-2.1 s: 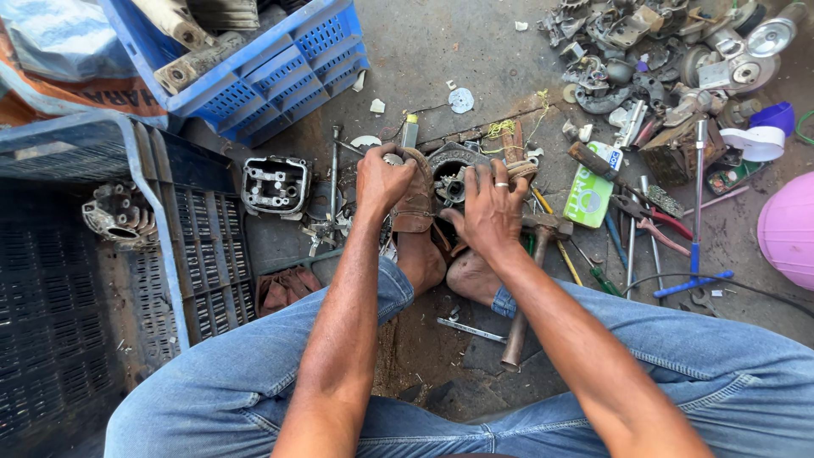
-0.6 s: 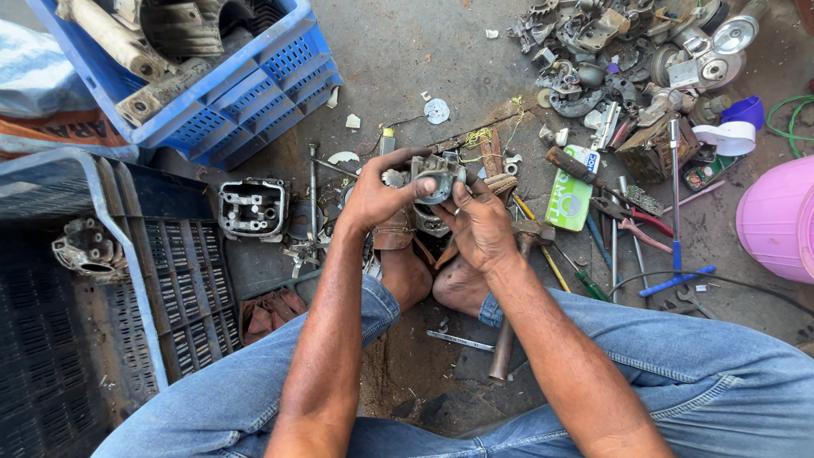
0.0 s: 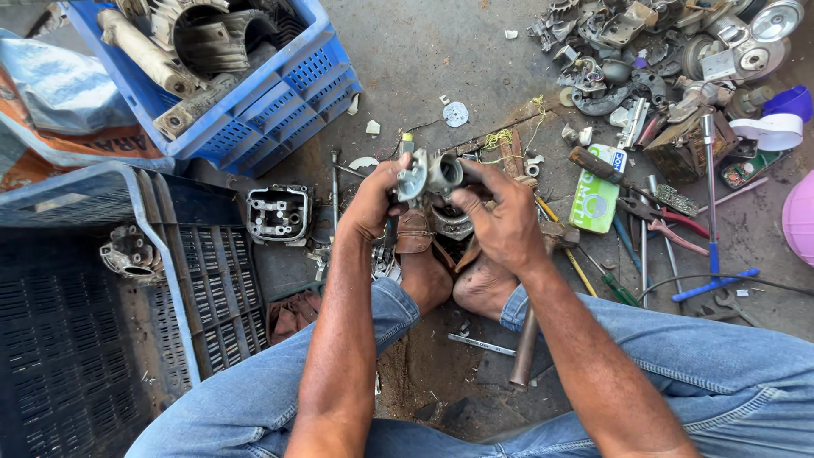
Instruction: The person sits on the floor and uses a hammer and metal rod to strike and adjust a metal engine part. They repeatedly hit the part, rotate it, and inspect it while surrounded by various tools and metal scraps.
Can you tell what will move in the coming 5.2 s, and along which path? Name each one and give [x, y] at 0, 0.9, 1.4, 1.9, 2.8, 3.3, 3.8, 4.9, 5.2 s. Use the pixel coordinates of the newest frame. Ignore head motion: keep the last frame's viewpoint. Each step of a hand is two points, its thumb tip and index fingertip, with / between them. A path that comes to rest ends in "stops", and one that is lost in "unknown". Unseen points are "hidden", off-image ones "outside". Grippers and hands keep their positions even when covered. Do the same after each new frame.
grey metal carburetor body: [429, 176] [485, 166] [519, 178] [476, 198] [450, 208] stops
long steel chisel with flattened head: [389, 232] [394, 218] [391, 214] [387, 204] [389, 182] [388, 183] [383, 179] [423, 183] [440, 182]
left hand: [405, 151]/[418, 171] [414, 150]/[438, 175] [404, 168]/[427, 164] [390, 161]/[405, 167] [389, 156]/[401, 165] [389, 154]/[399, 164] [383, 151]/[393, 159] [418, 153]/[431, 164] [444, 152]/[450, 174]
right hand: [451, 196]/[455, 166] [486, 187]/[486, 173] [515, 196]/[517, 183] [478, 210]/[490, 199] [476, 204]/[468, 194] [455, 195]/[457, 181] [459, 222]/[451, 194] stops

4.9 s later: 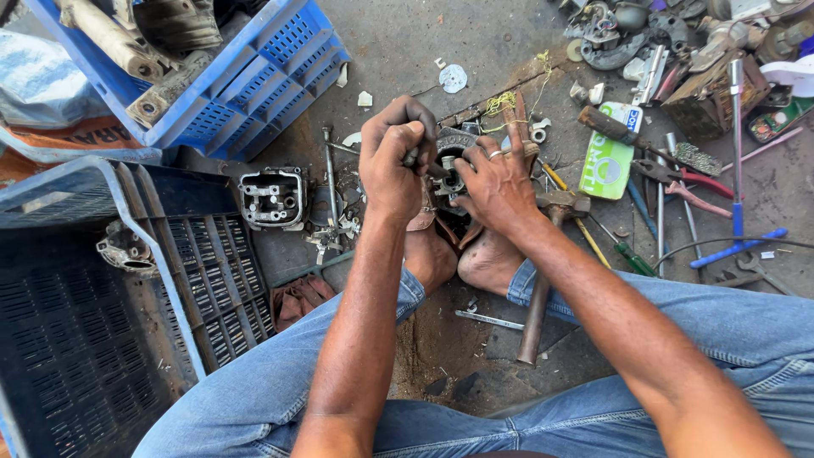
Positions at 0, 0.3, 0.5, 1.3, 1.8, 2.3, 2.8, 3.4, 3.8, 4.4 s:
grey metal carburetor body: [449, 182] [452, 184] [457, 183] [446, 182] [454, 167] [473, 152] [508, 173] [537, 155] [584, 129] [555, 161]
long steel chisel with flattened head: [421, 160] [439, 158] [436, 152] [350, 134] [376, 135] [419, 149] [449, 164] [452, 166] [499, 186] [471, 171]
left hand: [413, 128]/[428, 138] [442, 124]/[450, 147] [459, 121]/[456, 152] [377, 93]/[377, 133] [411, 100]/[404, 139] [462, 139]/[472, 115] [496, 162]/[507, 135] [508, 169]/[519, 124] [550, 185]/[565, 126] [523, 169]/[529, 122]
right hand: [459, 205]/[459, 162] [461, 200]/[457, 165] [465, 197]/[458, 165] [460, 196]/[455, 160] [478, 181]/[479, 147] [518, 144]/[489, 147] [523, 149]/[492, 148] [554, 143]/[519, 145] [565, 143]/[554, 145] [637, 140]/[584, 116]

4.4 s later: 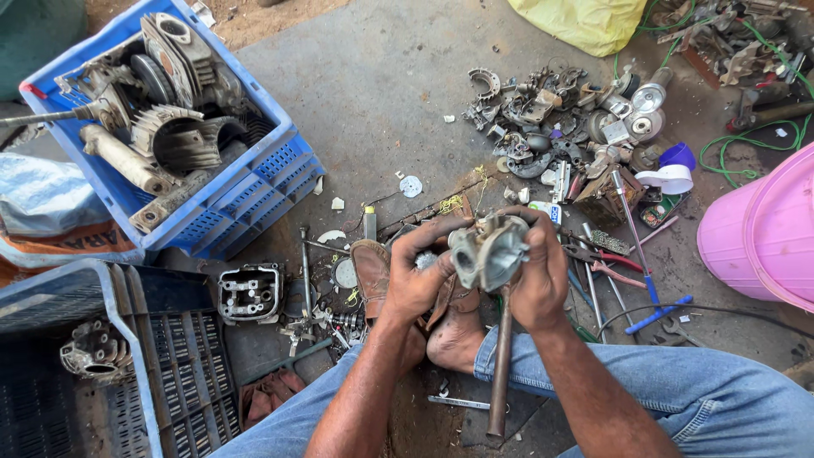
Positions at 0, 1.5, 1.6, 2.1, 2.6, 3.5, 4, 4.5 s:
grey metal carburetor body: [488, 252] [502, 228] [510, 239] [536, 257] [539, 260] [554, 259] [554, 260] [567, 272]
long steel chisel with flattened head: [426, 262] [454, 281] [461, 289] [492, 304] [491, 311] [492, 307] [436, 285] [442, 287]
left hand: [465, 259]/[466, 224] [503, 264]/[480, 230] [513, 273]/[491, 237] [540, 292]/[530, 259] [543, 299]/[528, 261] [549, 311]/[518, 252] [539, 303]/[544, 264] [548, 315]/[557, 283]
right hand: [540, 235]/[504, 219] [510, 267]/[523, 208] [520, 275]/[531, 216] [552, 295]/[557, 238] [548, 293]/[561, 238] [557, 304]/[592, 223] [554, 325]/[572, 219] [555, 327]/[559, 222]

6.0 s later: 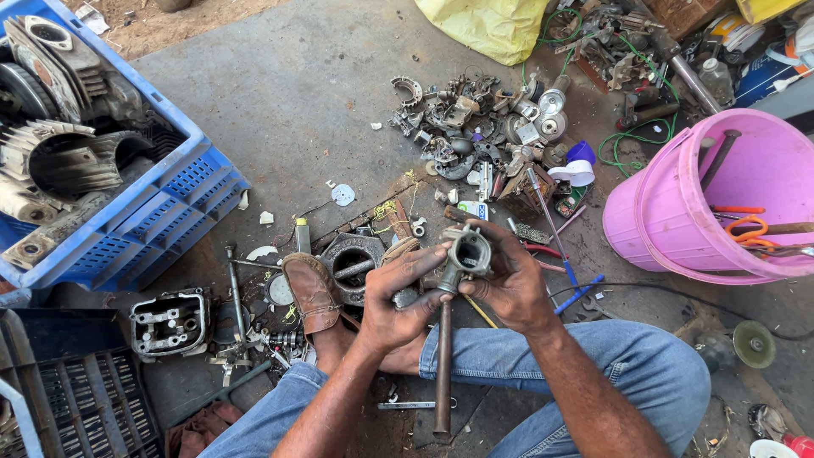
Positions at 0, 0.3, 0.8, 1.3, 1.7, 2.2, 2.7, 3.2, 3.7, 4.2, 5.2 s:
grey metal carburetor body: [463, 256] [467, 253] [464, 252] [462, 258] [466, 257] [451, 246] [455, 243] [451, 237] [454, 234] [463, 234] [463, 265]
long steel chisel with flattened head: [404, 298] [402, 295] [393, 290] [376, 279] [416, 293] [412, 290] [369, 312] [364, 313] [368, 309] [418, 287] [425, 299]
left hand: [450, 300]/[445, 253] [447, 292]/[442, 257] [432, 274]/[423, 249] [414, 259]/[407, 234] [445, 279]/[446, 280] [444, 269]/[439, 260] [446, 266]/[434, 259] [447, 260]/[431, 253] [457, 265]/[442, 251] [445, 265]/[429, 247] [465, 283]/[437, 229]
right hand: [462, 288]/[471, 221] [460, 285]/[485, 226] [456, 282]/[490, 229] [452, 288]/[483, 231] [455, 283]/[495, 242] [450, 273]/[464, 245] [451, 275]/[460, 233] [455, 266]/[453, 237] [474, 252]/[462, 238] [483, 244]/[467, 237] [505, 253]/[466, 247]

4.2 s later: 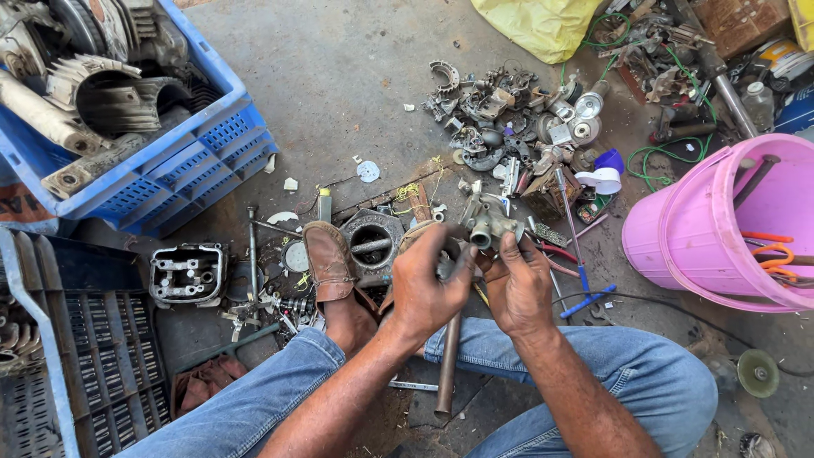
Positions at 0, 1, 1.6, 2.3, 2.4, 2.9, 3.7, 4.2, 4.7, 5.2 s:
grey metal carburetor body: [492, 224] [494, 252] [490, 259] [468, 250] [469, 250] [409, 243] [363, 257] stops
long steel chisel with flattened head: [444, 268] [452, 280] [456, 286] [445, 277] [448, 276] [353, 228] [291, 220] [289, 223] [297, 223] [307, 227]
left hand: [474, 251]/[461, 231] [494, 270]/[473, 213] [502, 283]/[476, 227] [491, 284]/[463, 225] [492, 285]/[464, 225] [384, 204]/[374, 193] [309, 182]/[310, 188] [303, 181]/[306, 192] [313, 181]/[315, 194] [312, 182]/[314, 194]
right hand: [511, 236]/[496, 227] [532, 248]/[493, 237] [512, 242]/[480, 239] [472, 296]/[482, 219] [469, 287]/[486, 215] [411, 270]/[398, 223] [382, 259]/[363, 248] [360, 244]/[373, 239] [387, 281]/[366, 243] [380, 278]/[367, 240]

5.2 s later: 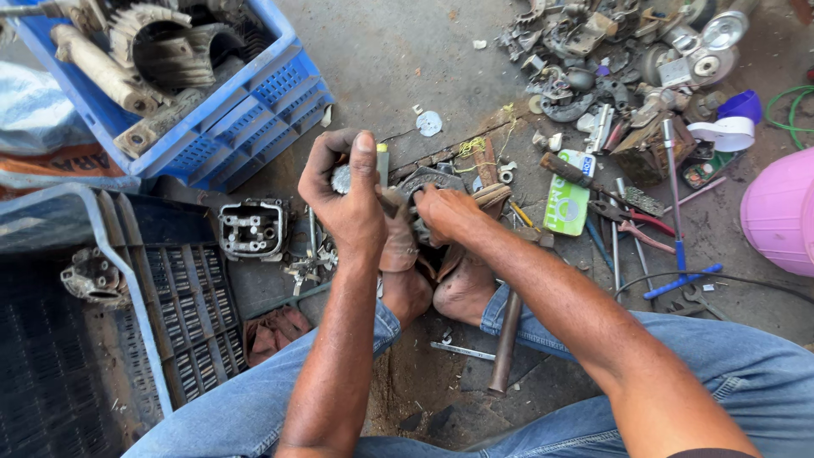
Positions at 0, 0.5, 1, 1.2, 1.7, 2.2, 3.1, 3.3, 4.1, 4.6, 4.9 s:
grey metal carburetor body: [426, 223] [427, 223] [430, 229] [430, 229] [436, 222] [441, 217] [438, 219] [438, 222] [443, 214] stops
long steel chisel with flattened head: [361, 188] [361, 184] [386, 192] [380, 194] [435, 222] [629, 168] [616, 196] stops
short dark metal punch: hidden hidden hidden hidden hidden hidden hidden hidden [625, 228] [666, 240] [516, 235]
left hand: [365, 138]/[369, 152] [389, 144]/[391, 154] [411, 155]/[412, 167] [402, 158]/[404, 170] [440, 182]/[436, 195] [462, 247]/[449, 173] [425, 236]/[445, 198] [427, 240]/[440, 199] [434, 239]/[433, 197] [439, 241]/[437, 192] [443, 242]/[439, 190]
right hand: [439, 239]/[427, 197] [448, 239]/[428, 185] [513, 261]/[519, 217] [491, 266]/[492, 229] [468, 264]/[493, 215] [616, 189]/[629, 174] [591, 247]/[621, 238] [589, 245]/[622, 238] [597, 242]/[611, 250] [658, 268]/[633, 243] [504, 249]/[500, 233]

